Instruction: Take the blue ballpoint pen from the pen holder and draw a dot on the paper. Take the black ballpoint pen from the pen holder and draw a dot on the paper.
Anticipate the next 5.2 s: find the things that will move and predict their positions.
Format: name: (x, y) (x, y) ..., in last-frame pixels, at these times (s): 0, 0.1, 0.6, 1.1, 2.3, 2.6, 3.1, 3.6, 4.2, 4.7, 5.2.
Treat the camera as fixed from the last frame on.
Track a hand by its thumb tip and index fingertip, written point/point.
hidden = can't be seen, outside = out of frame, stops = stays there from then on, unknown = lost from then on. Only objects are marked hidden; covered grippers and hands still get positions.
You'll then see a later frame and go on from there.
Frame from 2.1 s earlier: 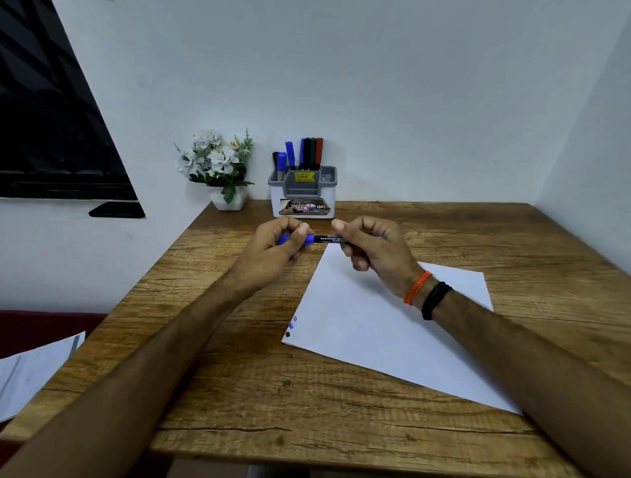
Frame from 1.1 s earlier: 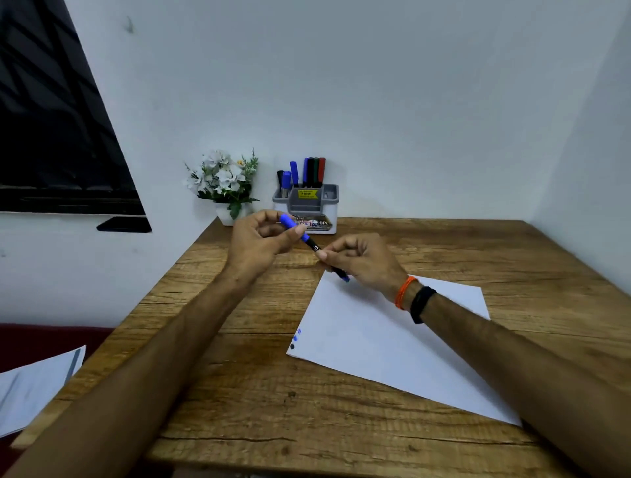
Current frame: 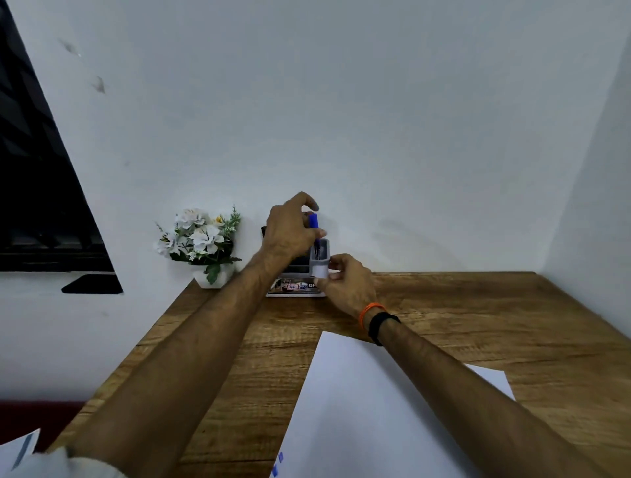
black pen with teal end: (297, 229) (297, 229) (297, 229) (298, 227) (300, 209) (329, 274) (352, 328) (354, 340) (359, 342) (343, 372) (336, 379)
black pen cap: (296, 223) (296, 223) (296, 223) hidden (275, 188) (289, 281) (310, 343) (314, 357) (288, 363) (279, 376) (273, 374)
left hand: (327, 233)/(315, 214) (329, 242)/(317, 229) (292, 219)/(290, 212) (299, 220)/(297, 209) (277, 185)/(267, 178) (286, 282)/(281, 276) (336, 344)/(336, 342) (336, 354)/(343, 360) (333, 390)/(327, 362) (302, 391)/(323, 390) (293, 413)/(316, 379)
right hand: (313, 278)/(331, 258) (315, 278)/(331, 258) (316, 268)/(328, 247) (315, 270)/(325, 249) (303, 264)/(327, 248) (329, 263)/(321, 277) (329, 327)/(341, 341) (325, 338)/(343, 357) (340, 341)/(327, 344) (299, 406)/(286, 407) (300, 415)/(293, 421)

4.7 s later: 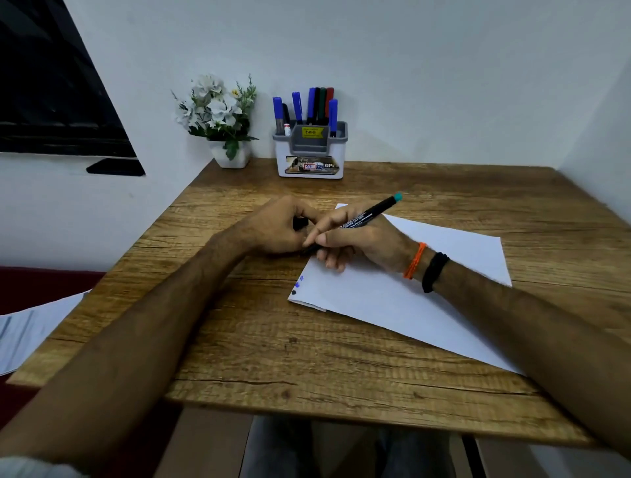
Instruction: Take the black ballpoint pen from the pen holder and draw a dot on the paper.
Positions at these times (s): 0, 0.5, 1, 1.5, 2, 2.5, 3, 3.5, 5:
black pen with teal end: (357, 220) (350, 229) (346, 231) (347, 230) (347, 231) (347, 229) (347, 228) (346, 228) (376, 192)
black pen cap: (300, 223) (294, 224) (294, 224) (295, 225) (294, 225) (294, 225) (294, 225) (294, 225) (295, 207)
left hand: (319, 238)/(338, 235) (311, 254)/(331, 233) (310, 254)/(330, 232) (310, 253)/(333, 230) (311, 254)/(333, 232) (311, 255)/(331, 234) (312, 255)/(334, 234) (311, 255)/(332, 236) (319, 224)/(319, 203)
right hand: (318, 240)/(307, 241) (318, 252)/(312, 255) (315, 254)/(311, 257) (315, 254)/(311, 256) (318, 253)/(312, 257) (317, 253)/(312, 258) (315, 253)/(312, 256) (316, 251)/(312, 255) (334, 204)/(336, 201)

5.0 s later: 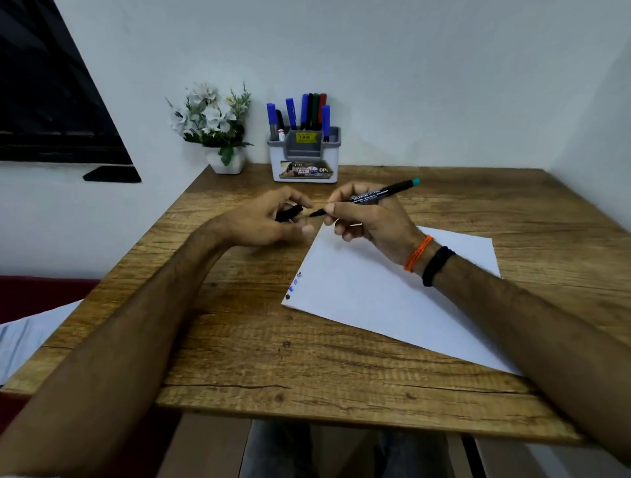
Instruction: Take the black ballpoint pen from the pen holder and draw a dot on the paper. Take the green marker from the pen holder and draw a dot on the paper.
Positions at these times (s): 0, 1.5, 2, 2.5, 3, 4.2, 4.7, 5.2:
black pen with teal end: (367, 197) (349, 202) (330, 194) (315, 117) (334, 88) (329, 130) stops
black pen cap: (289, 213) (310, 207) (296, 187) (304, 82) (331, 52) (329, 128) stops
green marker cap: (317, 102) (317, 102) (317, 102) (317, 102) (317, 102) (317, 102) (318, 100) (316, 65)
left hand: (312, 229)/(313, 209) (322, 202)/(321, 208) (307, 190)/(304, 182) (314, 84)/(303, 69) (343, 54)/(334, 37) (310, 99)/(307, 84) (315, 95)/(314, 95) (312, 104)/(316, 98)
right hand: (326, 209)/(328, 206) (349, 198)/(346, 201) (343, 198)/(340, 196) (330, 160)/(344, 150) (327, 158)/(344, 139) (333, 156)/(335, 137) stops

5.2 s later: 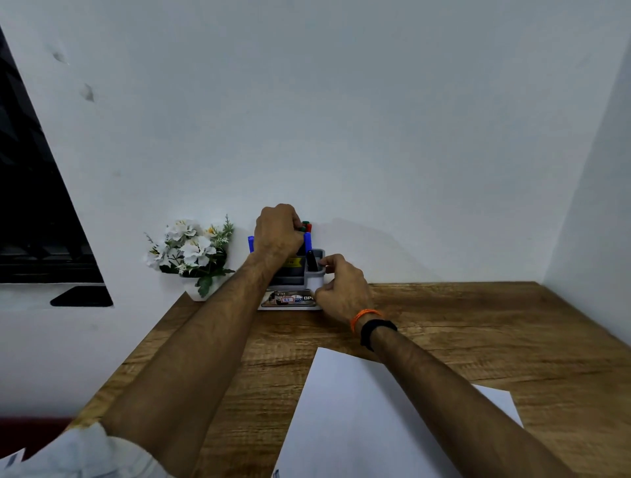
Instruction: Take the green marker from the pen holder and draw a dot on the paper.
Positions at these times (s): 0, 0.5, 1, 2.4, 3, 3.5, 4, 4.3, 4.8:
green marker: (301, 237) (296, 200) (325, 278) (352, 384) (326, 391) stops
green marker cap: (296, 204) (290, 172) (289, 277) (263, 388) (260, 396) stops
left hand: (295, 234)/(299, 227) (288, 170)/(283, 164) (279, 281)/(275, 274) (305, 419)/(306, 387) (280, 438)/(304, 396) (283, 435)/(306, 393) (282, 439)/(307, 396) stops
right hand: (317, 288)/(322, 260) (311, 294)/(320, 265) (325, 274)/(318, 283) (315, 389)/(296, 405) (291, 431)/(285, 438) (289, 437)/(283, 443) (289, 436)/(283, 442) stops

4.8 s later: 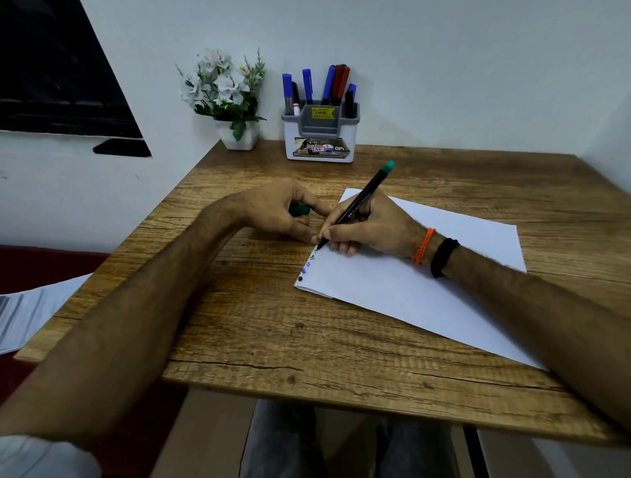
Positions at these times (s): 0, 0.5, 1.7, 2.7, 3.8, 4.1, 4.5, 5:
green marker: (356, 204) (357, 202) (356, 204) (394, 166) (355, 180) (349, 172) (331, 130) (343, 31)
green marker cap: (299, 209) (299, 208) (299, 209) (311, 180) (316, 179) (311, 168) (305, 96) outside
left hand: (316, 239)/(337, 216) (317, 238)/(336, 216) (316, 239)/(337, 217) (315, 187)/(322, 182) (330, 180)/(331, 184) (325, 174)/(329, 173) (316, 108)/(312, 96) outside
right hand: (325, 232)/(322, 235) (327, 230)/(322, 235) (325, 231)/(322, 235) (370, 161)/(354, 168) (365, 169)/(373, 185) (361, 165)/(364, 179) (347, 151)/(350, 157) (362, 129)/(365, 119)

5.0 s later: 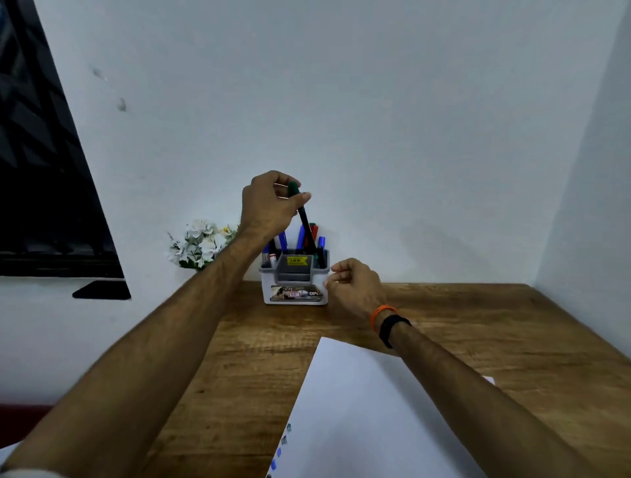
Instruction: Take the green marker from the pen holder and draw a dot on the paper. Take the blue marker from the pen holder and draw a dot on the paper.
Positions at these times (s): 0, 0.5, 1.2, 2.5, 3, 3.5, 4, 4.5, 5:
green marker: (305, 221) (312, 247) (316, 256) stops
green marker cap: (295, 192) (308, 231) (316, 253) stops
blue marker: (301, 239) (301, 239) (301, 239) (310, 239) (298, 219) (323, 255) (340, 322) (337, 330) (341, 347)
blue marker cap: (302, 235) (302, 235) (302, 235) (311, 232) (297, 194) (292, 249) (294, 297) (296, 351) (267, 365)
left hand: (308, 192)/(295, 184) (321, 241)/(311, 229) (294, 229)/(292, 220) (314, 235)/(310, 226) (300, 193)/(294, 187) (282, 247)/(278, 245) (332, 340)/(330, 349) (329, 340)/(335, 343) (306, 386)/(306, 362)
right hand: (331, 281)/(333, 271) (319, 282)/(332, 262) (319, 281)/(327, 258) (315, 289)/(327, 260) (312, 294)/(325, 262) (318, 255)/(311, 271) (323, 322)/(326, 332) (326, 326)/(326, 337) (320, 342)/(316, 354)

